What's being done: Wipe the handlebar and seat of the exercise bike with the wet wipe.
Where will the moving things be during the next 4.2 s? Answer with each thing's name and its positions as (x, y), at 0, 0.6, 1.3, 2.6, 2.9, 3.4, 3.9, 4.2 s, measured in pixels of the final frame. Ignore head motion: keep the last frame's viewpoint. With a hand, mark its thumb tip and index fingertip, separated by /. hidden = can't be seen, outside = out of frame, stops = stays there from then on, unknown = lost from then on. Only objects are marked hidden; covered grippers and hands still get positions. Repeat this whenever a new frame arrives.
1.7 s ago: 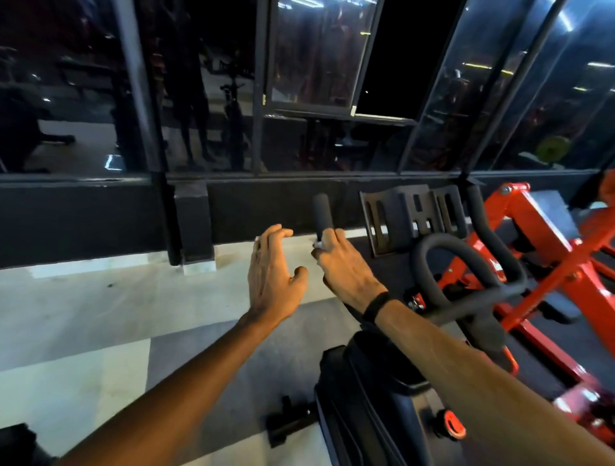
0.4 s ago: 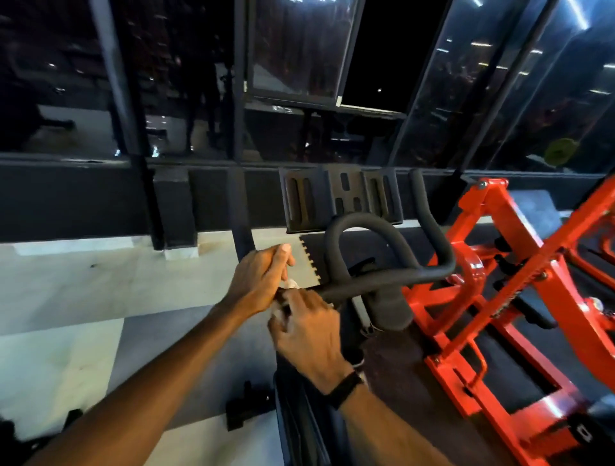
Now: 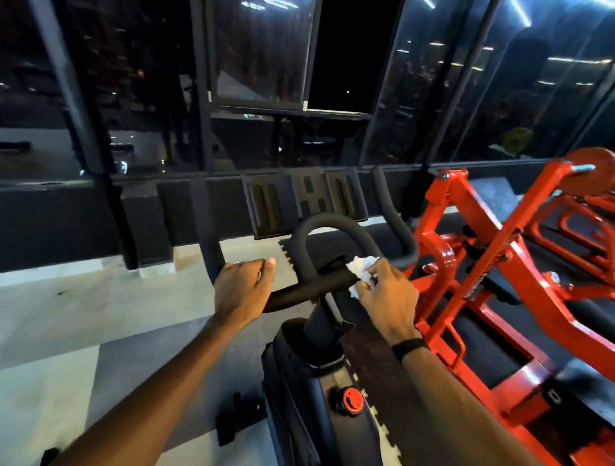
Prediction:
white wet wipe: (361, 271) (388, 304) (390, 283) (384, 163) (367, 175) (376, 210) (386, 250) (386, 248)
left hand: (269, 256)/(267, 283) (302, 270)/(286, 286) (315, 253)/(294, 241) (389, 204)/(364, 172) (391, 205)/(366, 172) (387, 198)/(362, 173) (371, 218)/(348, 202) (314, 219)/(291, 202)
right hand: (359, 285)/(372, 274) (390, 306)/(394, 308) (402, 283)/(401, 278) (386, 168)/(383, 162) (372, 179)/(367, 175) (388, 225)/(387, 221) (386, 247)/(391, 250) (386, 241)/(382, 254)

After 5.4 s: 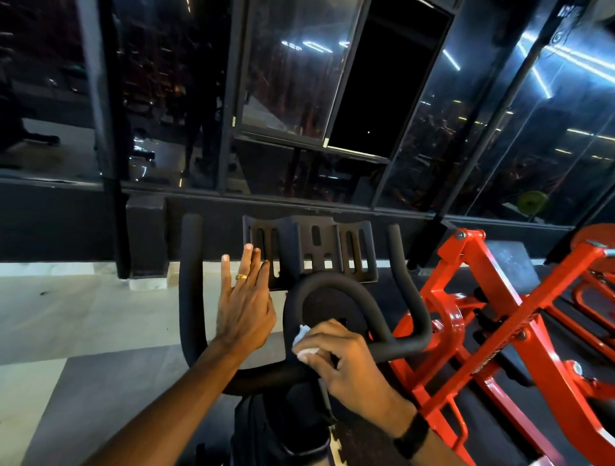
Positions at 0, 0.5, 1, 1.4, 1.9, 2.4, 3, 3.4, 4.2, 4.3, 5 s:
white wet wipe: (304, 340) (308, 296) (359, 315) (320, 336) (326, 329) (333, 388) outside outside hidden hidden hidden
left hand: (262, 296)/(262, 265) (273, 290)/(265, 265) (279, 290)/(267, 263) (277, 292)/(271, 263) (279, 290)/(281, 286) (291, 321)/(295, 311) outside outside unknown
right hand: (301, 353)/(295, 348) (311, 295)/(305, 283) (383, 338)/(365, 325) (330, 341)/(336, 325) (336, 342)/(338, 332) (338, 427)/(318, 403) outside outside unknown

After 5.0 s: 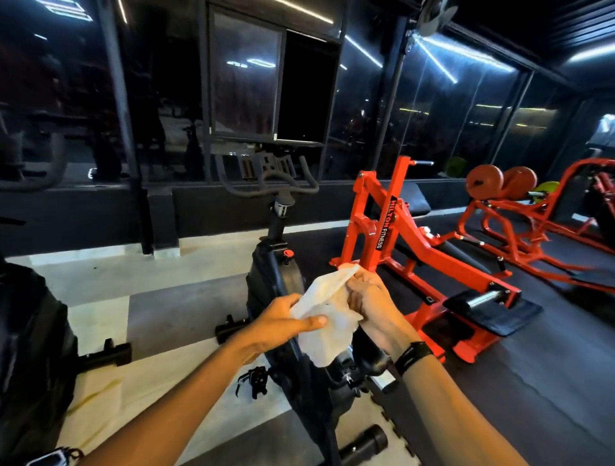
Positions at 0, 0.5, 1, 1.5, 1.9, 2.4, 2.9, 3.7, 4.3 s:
white wet wipe: (327, 315) (431, 345) (455, 342) (435, 258) (412, 246) (405, 232) (369, 239) (353, 267) (357, 285)
left hand: (325, 323)/(317, 310) (413, 311)/(417, 323) (448, 335)/(458, 321) (408, 247)/(420, 240) (386, 240)/(400, 227) (379, 229)/(398, 221) (361, 237)/(359, 228) (355, 270)/(350, 254) (360, 296)/(337, 267)
right hand: (346, 277)/(338, 273) (471, 311)/(444, 329) (471, 328)/(453, 312) (448, 250)/(459, 250) (425, 238)/(431, 234) (415, 220)/(414, 220) (373, 230)/(368, 222) (349, 264)/(348, 267) (354, 286)/(351, 284)

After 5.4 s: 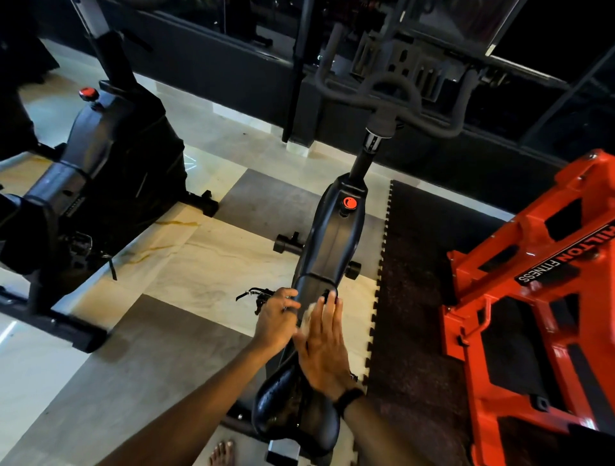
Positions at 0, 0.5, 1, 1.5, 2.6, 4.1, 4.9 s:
white wet wipe: (312, 312) (316, 327) (328, 308) (321, 327) (298, 340) (299, 339) (322, 327)
left hand: (289, 311)/(296, 299) (265, 316)/(276, 307) (266, 316)/(277, 305) (266, 325)/(278, 317) (253, 350)/(264, 344) (235, 391)/(254, 383) (249, 394)/(262, 388)
right hand: (298, 326)/(324, 297) (288, 353)/(312, 319) (291, 319)/(315, 297) (285, 351)/(307, 319) (288, 373)/(291, 362) (312, 365)/(306, 346) (334, 347)/(325, 329)

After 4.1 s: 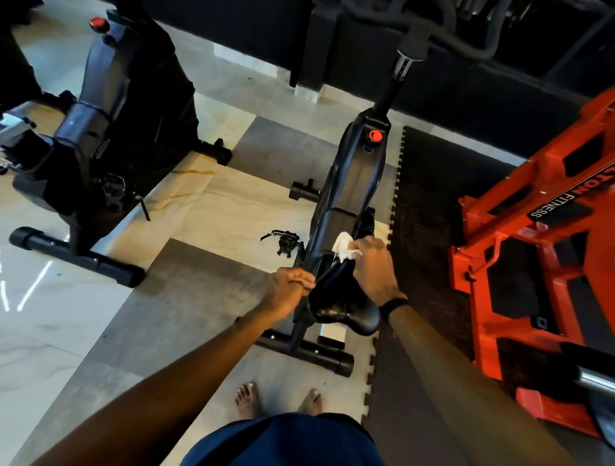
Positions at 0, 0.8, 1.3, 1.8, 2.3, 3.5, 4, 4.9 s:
white wet wipe: (344, 247) (366, 235) (344, 310) (369, 241) (370, 294) (371, 322) (366, 246) (344, 311)
left hand: (293, 287)/(308, 283) (304, 290)/(315, 285) (323, 297)/(318, 278) (323, 304)/(323, 279) (322, 303)/(324, 277) (322, 304)/(323, 280) stops
right hand: (357, 267)/(350, 252) (377, 250)/(368, 237) (351, 326)/(343, 320) (371, 244)/(371, 240) (384, 306)/(379, 300) (371, 338)/(371, 326) (378, 263)/(368, 252) (352, 336)/(343, 323)

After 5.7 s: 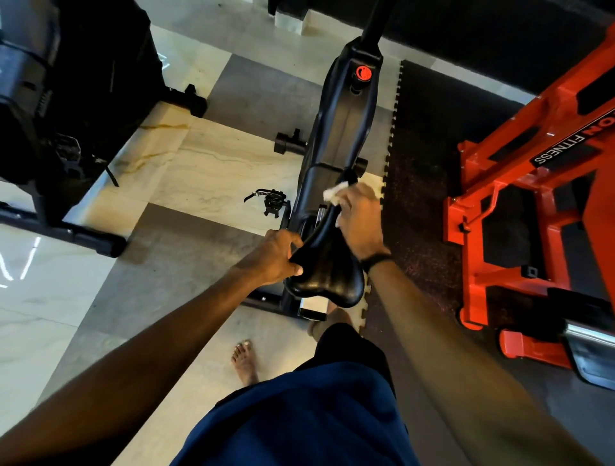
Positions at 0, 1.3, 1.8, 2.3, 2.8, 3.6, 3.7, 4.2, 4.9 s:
white wet wipe: (335, 193) (337, 208) (351, 223) (361, 280) (312, 287) (318, 207) (314, 206) (292, 305) (354, 286)
left hand: (298, 273)/(299, 250) (297, 274)/(298, 250) (299, 274)/(299, 251) (300, 274)/(300, 251) (295, 269)/(293, 247) (261, 243)/(265, 230) (264, 245)/(270, 231) (268, 244)/(274, 232) (306, 247)/(301, 242)
right hand: (349, 211)/(339, 203) (349, 224)/(342, 218) (357, 225)/(353, 220) (360, 275)/(356, 269) (320, 300)/(309, 287) (329, 220)/(322, 208) (319, 223)/(316, 212) (310, 322)/(298, 304) (343, 310)/(332, 303)

